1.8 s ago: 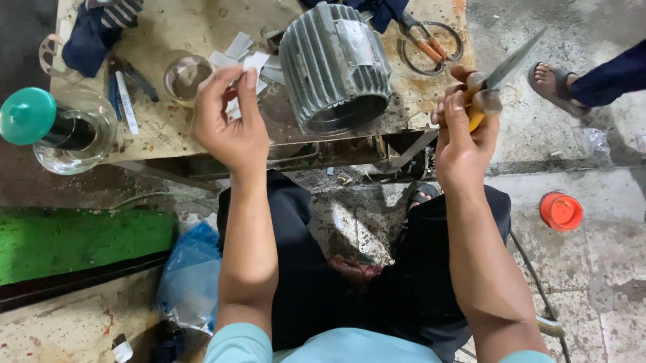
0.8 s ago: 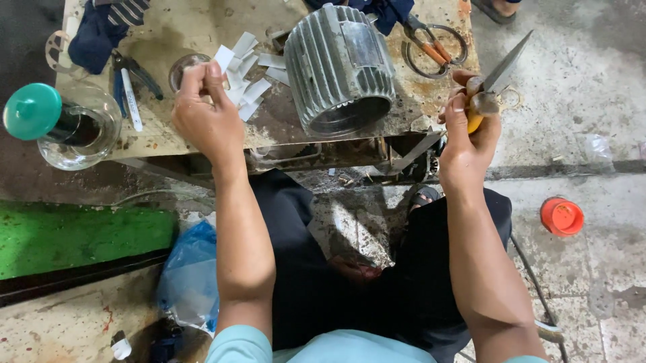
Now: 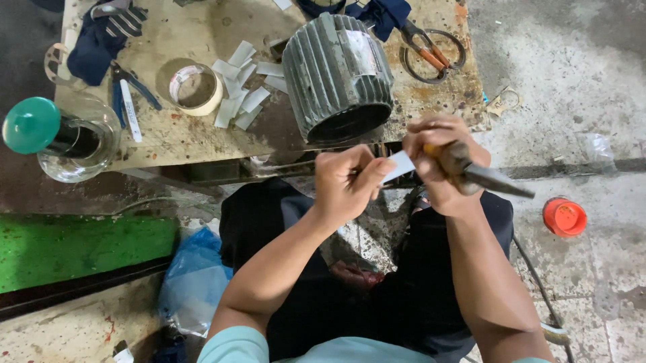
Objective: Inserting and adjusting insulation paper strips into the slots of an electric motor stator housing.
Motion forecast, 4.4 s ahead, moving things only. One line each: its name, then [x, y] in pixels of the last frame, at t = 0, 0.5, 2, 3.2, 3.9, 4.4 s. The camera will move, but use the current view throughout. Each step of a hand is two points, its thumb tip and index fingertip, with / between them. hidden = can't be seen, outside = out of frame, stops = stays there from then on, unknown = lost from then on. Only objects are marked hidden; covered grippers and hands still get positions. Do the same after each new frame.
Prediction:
yellow-handled long-nose pliers: [462, 167] [437, 163] [450, 155] [425, 164] [409, 186] [413, 179]
white insulation paper strip: [398, 165] [389, 164] [400, 158] [375, 162] [360, 175] [364, 172]
left hand: [389, 161]/[379, 184] [408, 165]/[392, 160] [397, 171]/[394, 164] [370, 167]/[369, 156] [363, 177]/[361, 170] [367, 176]/[362, 167]
right hand: [410, 152]/[428, 167] [411, 171]/[412, 156] [406, 153]/[411, 157] [388, 162]/[398, 170] [375, 169]/[397, 203] [380, 163]/[379, 177]

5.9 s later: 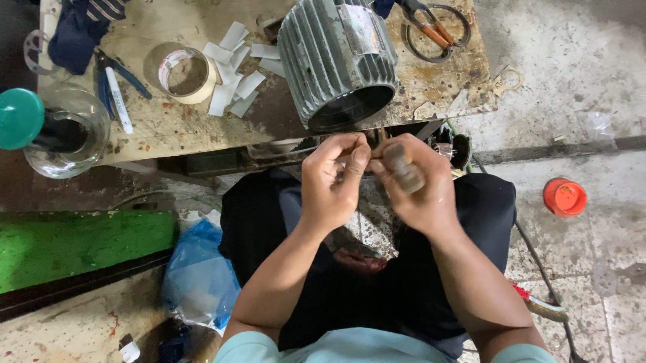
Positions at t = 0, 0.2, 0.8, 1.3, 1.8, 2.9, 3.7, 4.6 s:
yellow-handled long-nose pliers: [402, 167] [411, 155] [392, 163] [409, 161] [429, 159] [427, 153] [414, 159] [417, 138]
white insulation paper strip: [367, 153] [366, 144] [360, 137] [360, 142] [380, 156] [376, 148] [367, 147] [365, 137]
left hand: [365, 147]/[372, 146] [360, 144]/[362, 135] [362, 146]/[357, 127] [373, 148]/[361, 123] [372, 159]/[375, 145] [385, 156]/[385, 142] [362, 141]/[363, 134] [359, 143]/[358, 126]
right hand: [375, 163]/[377, 163] [382, 167]/[380, 157] [373, 170]/[372, 164] [368, 167]/[374, 157] [394, 154]/[390, 154] [396, 145]/[395, 147] [379, 171]/[381, 155] [391, 142]/[406, 101]

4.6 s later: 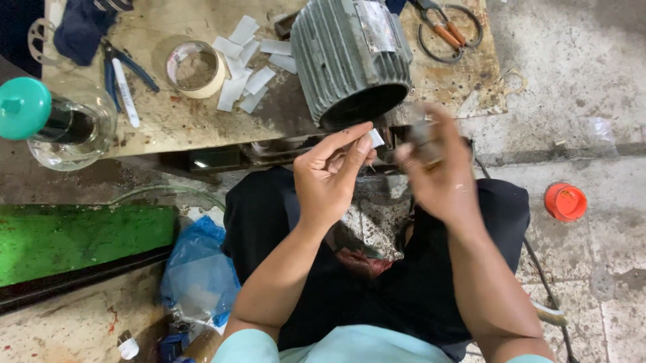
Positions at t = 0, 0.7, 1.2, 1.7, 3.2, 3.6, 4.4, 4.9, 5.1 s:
yellow-handled long-nose pliers: [426, 139] [429, 31] stops
white insulation paper strip: [374, 137] [363, 170] [380, 149] [381, 143] [382, 151] [390, 145] [384, 142] [388, 150] [390, 150]
left hand: [369, 143]/[367, 126] [348, 134]/[367, 112] [369, 151]/[378, 131] [385, 148]/[378, 135] [384, 149]/[372, 157] [382, 149]/[380, 144] [393, 153]/[382, 136] [388, 154]/[385, 146] [387, 151]/[388, 146]
right hand: [400, 143]/[416, 102] [371, 165]/[360, 160] [385, 149]/[389, 146] [390, 137]/[389, 133] [404, 138]/[398, 139] [395, 142]/[395, 136] [393, 140]/[384, 129] [396, 139]/[384, 137] [398, 137]/[387, 136]

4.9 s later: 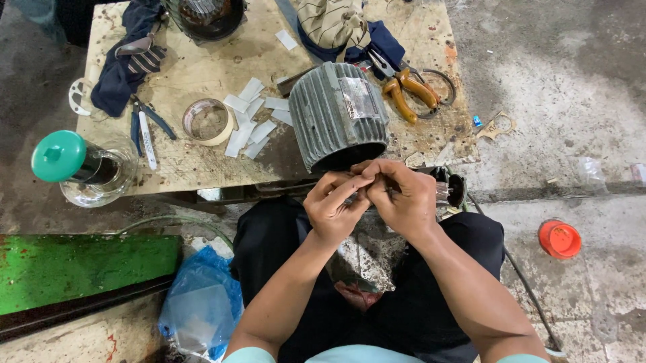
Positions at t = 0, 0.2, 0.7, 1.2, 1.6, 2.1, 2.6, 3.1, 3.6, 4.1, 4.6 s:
grey finned motor stator housing: [339, 117] [339, 117] [339, 117] [339, 117] [339, 117] [339, 117] [339, 117] [339, 117] [339, 117] [332, 106] [339, 111]
white insulation paper strip: [367, 182] [369, 181] [367, 178] [342, 174] [367, 167] [360, 174] [364, 178] [350, 180] [353, 178] [347, 152] hidden
left hand: [369, 185]/[365, 178] [368, 182]/[368, 177] [368, 175]/[368, 173] [340, 177]/[325, 181] [358, 173]/[354, 161] [363, 176]/[356, 168] [362, 176]/[362, 172] [344, 179]/[339, 164] [349, 180]/[343, 171] [344, 152]/[292, 68] [331, 139]/[269, 70]
right hand: [373, 172]/[362, 170] [375, 170]/[365, 169] [377, 170]/[364, 164] [355, 195]/[350, 172] [372, 172]/[376, 157] [366, 170]/[365, 163] [377, 171]/[364, 165] [350, 181]/[347, 171] [352, 184]/[352, 168] [354, 158]/[353, 158] [352, 156]/[350, 144]

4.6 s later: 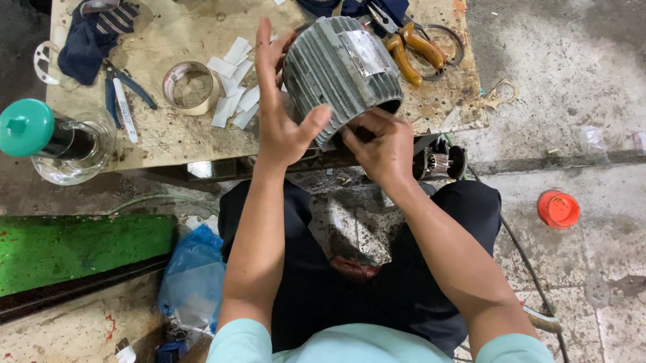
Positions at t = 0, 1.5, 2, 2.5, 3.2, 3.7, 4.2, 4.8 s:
yellow-handled long-nose pliers: [407, 43] [407, 43] [407, 43] [407, 43] [407, 43] [407, 43] [407, 43] [417, 54]
grey finned motor stator housing: [341, 77] [340, 78] [355, 69] [352, 67] [351, 66] [336, 82] [340, 80] [345, 88]
white insulation paper strip: [244, 116] [244, 116] [244, 116] [244, 116] [244, 116] [244, 116] [244, 116] [257, 109]
left hand: [333, 107]/[264, 27] [365, 113]/[284, 71] [380, 103]/[303, 47] [361, 114]/[273, 37] [350, 123]/[281, 39] [329, 131]/[276, 49] [339, 134]/[295, 56] [265, 104]/[255, 98]
right hand: [353, 129]/[351, 116] [367, 118]/[370, 92] [373, 125]/[375, 94] [369, 117]/[369, 106] [364, 109]/[372, 111] [387, 113]/[403, 102] [407, 108]/[415, 98] [421, 61]/[414, 43]

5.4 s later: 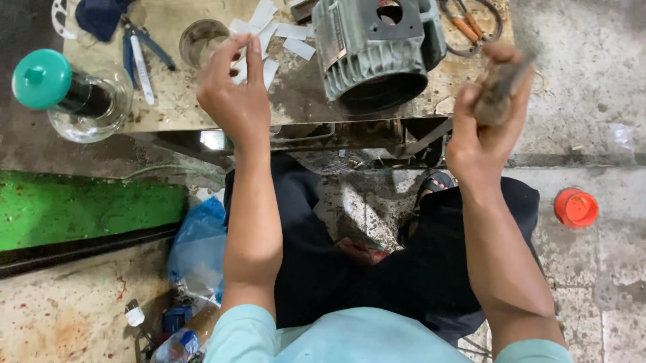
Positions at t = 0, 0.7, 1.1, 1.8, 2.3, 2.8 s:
yellow-handled long-nose pliers: [497, 91] [442, 168] [446, 138] [443, 148] [444, 137] [439, 145]
white insulation paper strip: [245, 48] [396, 161] [400, 139] [398, 141] [402, 133] [399, 134]
left hand: [255, 41]/[249, 39] [396, 151]/[400, 149] [390, 143]/[395, 130] [391, 145]/[395, 135] [393, 142]/[399, 128] [391, 135]/[396, 128]
right hand: [463, 88]/[494, 47] [406, 152]/[413, 150] [413, 141]/[417, 152] [403, 138]/[406, 140] [406, 135]/[407, 136] [401, 133]/[410, 137]

